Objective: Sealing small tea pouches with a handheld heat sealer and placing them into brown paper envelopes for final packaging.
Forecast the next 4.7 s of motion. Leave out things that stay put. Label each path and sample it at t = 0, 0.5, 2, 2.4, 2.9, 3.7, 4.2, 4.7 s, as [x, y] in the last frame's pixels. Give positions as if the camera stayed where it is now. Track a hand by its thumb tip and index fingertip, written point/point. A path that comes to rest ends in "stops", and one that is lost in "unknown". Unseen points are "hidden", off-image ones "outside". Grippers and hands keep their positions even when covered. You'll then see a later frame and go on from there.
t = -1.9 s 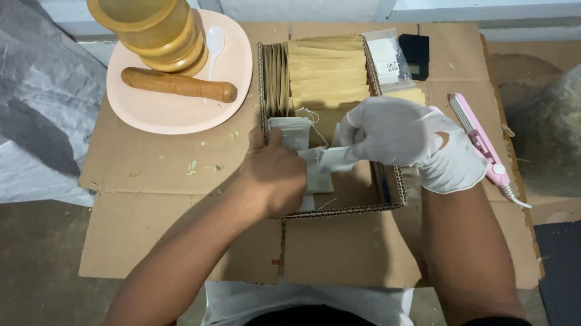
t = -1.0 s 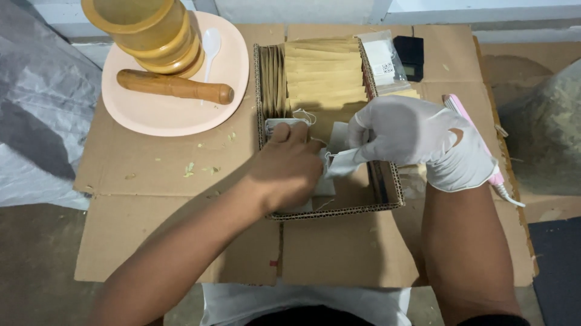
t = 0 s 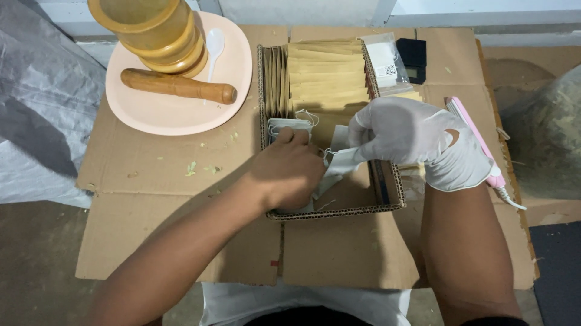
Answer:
white tea pouch with string: [343, 162] [336, 167] [315, 160] [309, 142] [296, 154] stops
white tea pouch with string: [323, 186] hidden [300, 140] hidden hidden hidden hidden hidden
left hand: [314, 176]/[306, 181] [310, 170]/[311, 174] [295, 155]/[310, 107] [296, 154]/[289, 110] [279, 149]/[288, 132] [278, 147]/[282, 132] [277, 145]/[278, 138] [279, 146]/[277, 140]
right hand: [358, 159]/[360, 155] [342, 163]/[344, 161] [327, 144]/[320, 141] [314, 139]/[298, 101] [309, 150]/[299, 137] stops

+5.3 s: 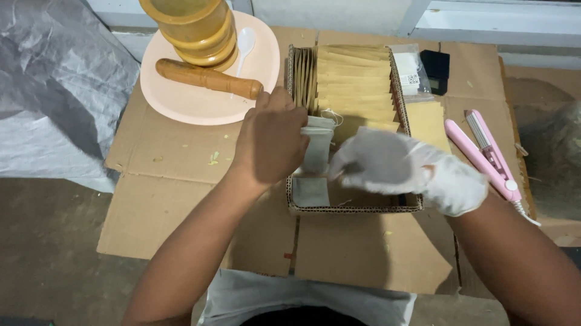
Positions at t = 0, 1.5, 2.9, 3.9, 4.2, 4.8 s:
white tea pouch with string: [310, 191] [317, 157] [318, 158] [317, 167] stops
left hand: [303, 138]/[299, 128] [298, 148]/[306, 145] [301, 149]/[307, 143] [341, 136]/[347, 108] [338, 132]/[347, 111] [345, 135]/[352, 110]
right hand: [341, 159]/[338, 154] [338, 155]/[335, 154] [342, 183]/[338, 175] [382, 130]/[393, 120] [381, 133]/[387, 117] [374, 130]/[376, 113]

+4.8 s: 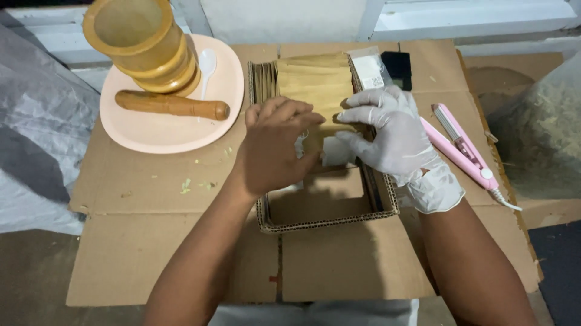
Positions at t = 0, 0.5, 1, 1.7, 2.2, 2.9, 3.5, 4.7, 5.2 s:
pink handheld heat sealer: [459, 151] [459, 151] [459, 151] [459, 151] [459, 151] [459, 151] [455, 131] [416, 118] [372, 133]
left hand: [314, 148]/[318, 122] [318, 159]/[320, 121] [317, 159]/[322, 122] [322, 158]/[324, 124] [323, 160]/[324, 124] [391, 132]/[402, 114] [440, 145]/[469, 113] [338, 159]/[339, 136] [317, 141]/[322, 139]
right hand: [343, 139]/[343, 122] [338, 145]/[337, 124] [335, 150]/[334, 127] [345, 149]/[342, 122] [353, 149]/[356, 130] [425, 137]/[426, 115] [448, 131]/[461, 116] [388, 129]/[396, 85] [367, 147]/[369, 116]

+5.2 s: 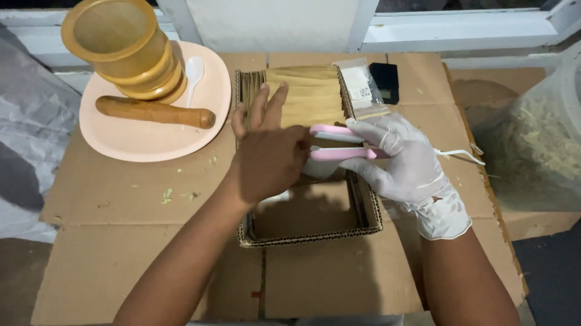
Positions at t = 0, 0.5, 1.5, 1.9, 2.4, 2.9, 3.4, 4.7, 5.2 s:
pink handheld heat sealer: [354, 145] [343, 146] [332, 151] [326, 152] [330, 150] [327, 152] [327, 151] [324, 153] [325, 149]
left hand: [300, 152]/[305, 150] [304, 146]/[302, 145] [294, 161]/[296, 165] [311, 169]/[300, 168] [304, 160]/[310, 157] [305, 160]/[307, 163] [303, 163]/[301, 163] [318, 168]/[307, 153] [313, 159]/[304, 149]
right hand: [350, 159]/[352, 128] [342, 159]/[348, 129] [344, 156]/[348, 134] [349, 154]/[347, 136] [341, 159]/[344, 131] [339, 162]/[343, 136] [339, 159]/[344, 138] [334, 164]/[336, 137] [332, 160]/[345, 133]

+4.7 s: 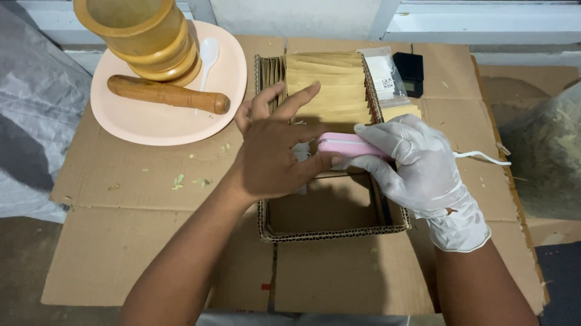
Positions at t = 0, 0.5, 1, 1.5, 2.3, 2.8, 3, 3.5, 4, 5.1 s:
left hand: [341, 161]/[326, 145] [335, 152]/[324, 140] [336, 153]/[325, 137] [335, 151]/[328, 133] [337, 149]/[330, 129] [337, 149]/[321, 145] [338, 149]/[319, 150] stops

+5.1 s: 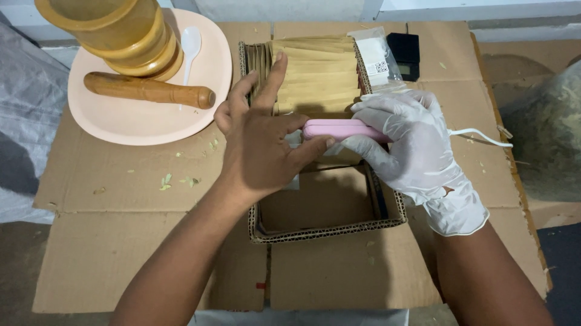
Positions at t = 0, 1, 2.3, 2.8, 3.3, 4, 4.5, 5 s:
left hand: [330, 142]/[305, 145] [330, 142]/[303, 150] [331, 142]/[306, 144] [331, 141]/[303, 148] [331, 142]/[305, 147] [337, 147]/[324, 125] [328, 142]/[328, 119] [329, 139]/[311, 142]
right hand: [343, 141]/[354, 113] [342, 141]/[353, 113] [343, 142]/[355, 115] [343, 140]/[354, 114] [343, 142]/[355, 114] [344, 139]/[364, 133] [346, 142]/[357, 121] [344, 139]/[356, 119]

